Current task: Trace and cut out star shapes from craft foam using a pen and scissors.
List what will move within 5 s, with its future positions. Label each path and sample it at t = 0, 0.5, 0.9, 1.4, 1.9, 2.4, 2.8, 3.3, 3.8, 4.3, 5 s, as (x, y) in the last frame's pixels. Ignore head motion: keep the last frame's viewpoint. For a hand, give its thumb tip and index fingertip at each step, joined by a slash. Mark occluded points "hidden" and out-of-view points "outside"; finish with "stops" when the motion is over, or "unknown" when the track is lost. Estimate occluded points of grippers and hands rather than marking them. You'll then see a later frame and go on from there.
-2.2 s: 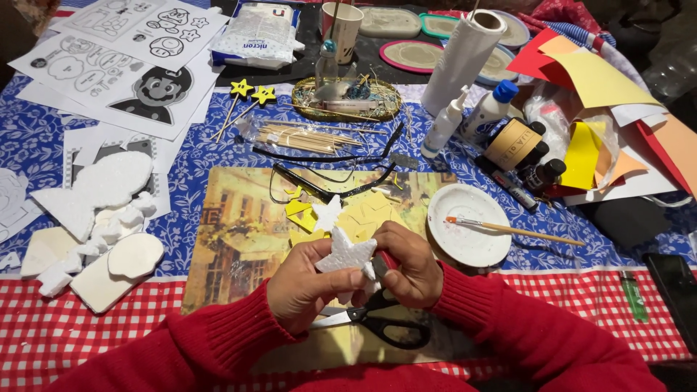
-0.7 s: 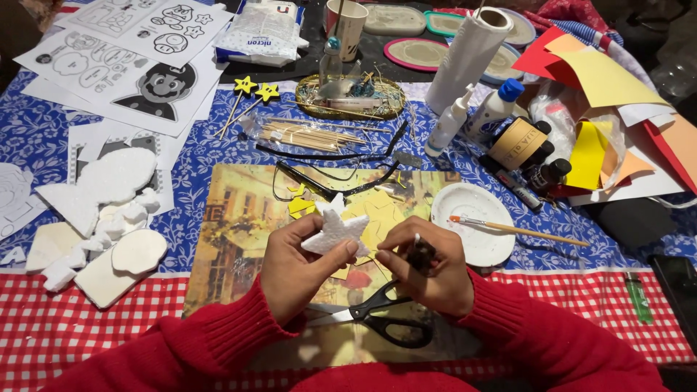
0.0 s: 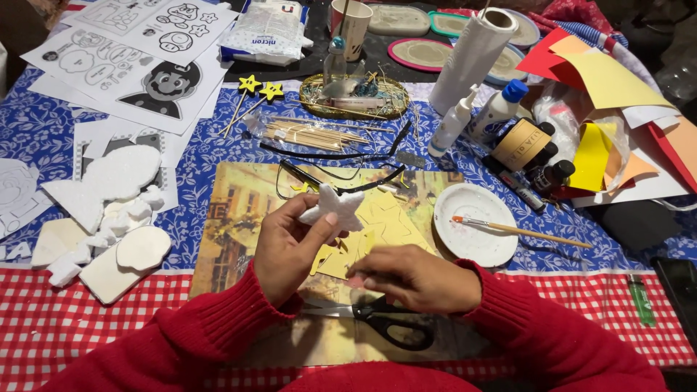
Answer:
white foam star: (334, 209) (351, 216) (351, 219) (346, 222) (353, 224) (355, 228) (327, 202) (332, 203) (336, 197) (331, 192) (331, 191)
red utility knife: (376, 278) (378, 284) (397, 268) (415, 289) (433, 266) (436, 243) (361, 260) hidden hidden hidden (376, 270)
pale yellow star cutout: hidden hidden hidden hidden hidden hidden (309, 254) (309, 254) (308, 257) (305, 251) (334, 239)
left hand: (333, 220)/(337, 202) (347, 234)/(331, 204) (348, 236)/(333, 196) (343, 232)/(343, 210) (342, 235)/(334, 206) (344, 236)/(336, 211) (320, 208)/(312, 187) (323, 207)/(322, 183) (331, 215)/(323, 182) (328, 211)/(319, 179) (314, 197)/(315, 180)
right hand: (364, 287)/(350, 276) (364, 297)/(365, 290) (374, 293)/(381, 270) (411, 271)/(414, 294) (421, 223)/(410, 243) (394, 242)/(390, 229) (353, 271)/(361, 255) (320, 262)/(325, 246) (316, 255)/(314, 238) (305, 274)/(298, 230) (331, 210)/(323, 196)

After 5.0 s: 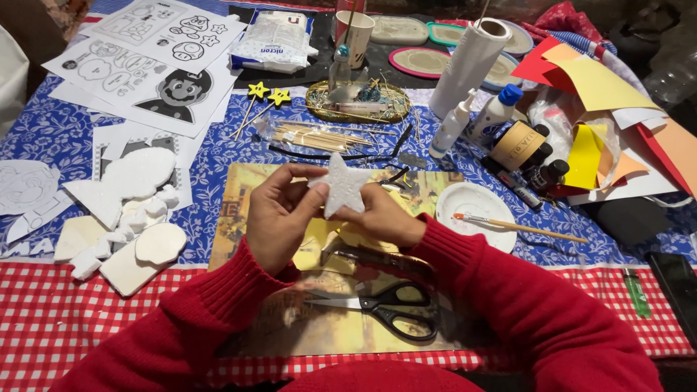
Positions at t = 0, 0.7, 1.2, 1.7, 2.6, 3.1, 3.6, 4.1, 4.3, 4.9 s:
white foam star: (341, 185) (350, 215) (362, 200) (361, 198) (358, 201) stops
pale yellow star cutout: (343, 231) (377, 215) (371, 218) (370, 217) (366, 215) (363, 215) stops
left hand: (325, 190)/(326, 175) (344, 221)/(351, 202) (346, 227)/(354, 205) (346, 225)/(353, 206) (341, 224)/(350, 203) (343, 224)/(350, 204) (346, 228)/(350, 206) (345, 227)/(347, 203) stops
right hand: (339, 207)/(331, 193) (394, 205)/(397, 183) (382, 214)/(390, 201) (383, 216)/(386, 193) (386, 228)/(381, 196) (380, 227)/(378, 196) (378, 229)/(376, 200) (379, 229)/(376, 200) (379, 230)/(377, 200) (383, 223)/(378, 202)

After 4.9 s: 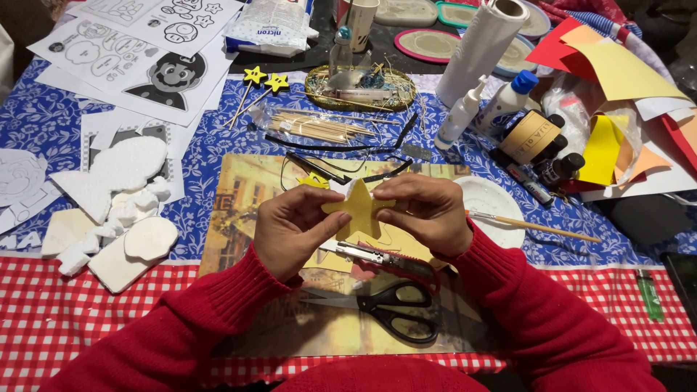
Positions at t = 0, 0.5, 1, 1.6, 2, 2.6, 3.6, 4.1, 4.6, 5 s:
white foam star: (352, 193) (352, 200) (353, 207) (349, 198) (346, 207) hidden hidden (367, 244) (363, 246) (360, 247)
red utility knife: (382, 258) (382, 258) (382, 258) (382, 258) (382, 258) (371, 259) (414, 198) (441, 231) (433, 217) (401, 230)
pale yellow star cutout: (358, 210) (356, 209) (355, 223) (349, 215) (344, 226) (341, 221) (339, 226) (365, 243) (357, 245) (349, 238)
left hand: (342, 219)/(342, 198) (341, 217)/(342, 197) (345, 226)/(337, 195) (344, 220)/(342, 203) (348, 234)/(347, 215) (337, 222)/(334, 203) (334, 223)/(343, 207) (364, 241)/(365, 228) (363, 245)/(367, 225) (350, 227)/(368, 220)
right hand: (383, 218)/(378, 196) (380, 214)/(376, 193) (373, 226)/(369, 197) (370, 229)/(366, 194) (372, 232)/(365, 199) (371, 286)/(369, 263) (412, 192)/(403, 208) (401, 259)/(416, 236) (404, 236)/(406, 221) (420, 231)/(401, 245)

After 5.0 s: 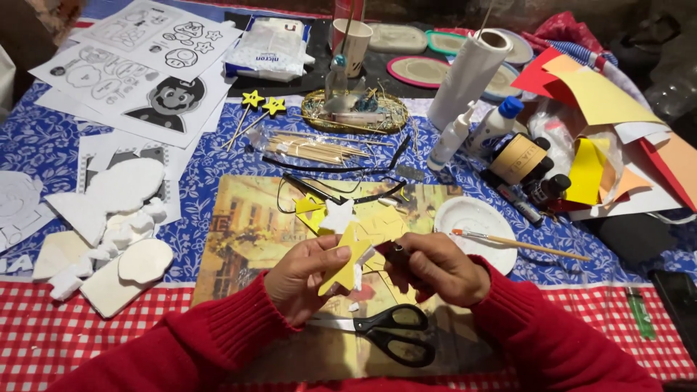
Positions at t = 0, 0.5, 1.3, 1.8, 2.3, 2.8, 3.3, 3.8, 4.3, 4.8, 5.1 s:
red utility knife: (396, 253) (392, 255) (388, 253) (386, 253) (383, 252) (380, 252) (380, 253) (376, 255) (378, 256) (404, 253) (394, 256)
pale yellow star cutout: (345, 260) (348, 264) (346, 263) (344, 262) (345, 262) (342, 260) (340, 258) (341, 256) (345, 257) (343, 257) (335, 245)
left hand: (346, 250)/(364, 243) (350, 256)/(365, 245) (349, 258)/(362, 247) (349, 254)/(365, 245) (350, 253)/(365, 245) (348, 252)/(362, 244) (346, 249)/(362, 244) (344, 245)/(355, 242) (350, 250)/(366, 245) (348, 250)/(356, 239) (338, 242)/(339, 223)
right hand: (416, 254)/(397, 267) (406, 262)/(403, 270) (400, 263)/(403, 273) (399, 263)/(401, 272) (395, 263)/(399, 272) (392, 262)/(396, 272) (391, 261)/(395, 271) (386, 262)/(392, 271) (381, 265)/(390, 272) (400, 258)/(410, 280) (396, 264)/(402, 267)

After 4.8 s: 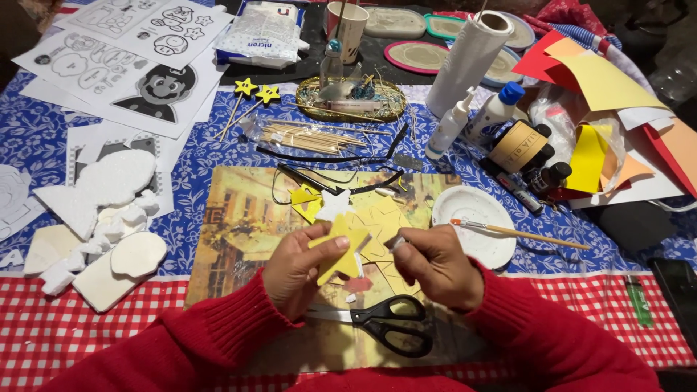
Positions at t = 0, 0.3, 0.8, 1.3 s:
red utility knife: (401, 244) (391, 247) (378, 252) (375, 250)
left hand: (343, 241)/(352, 230) (333, 234)/(334, 214) (345, 246)/(355, 232) (342, 242)/(355, 229)
right hand: (397, 250)/(407, 272) (392, 256)/(399, 258) (376, 257)/(377, 257) (373, 257)/(378, 260)

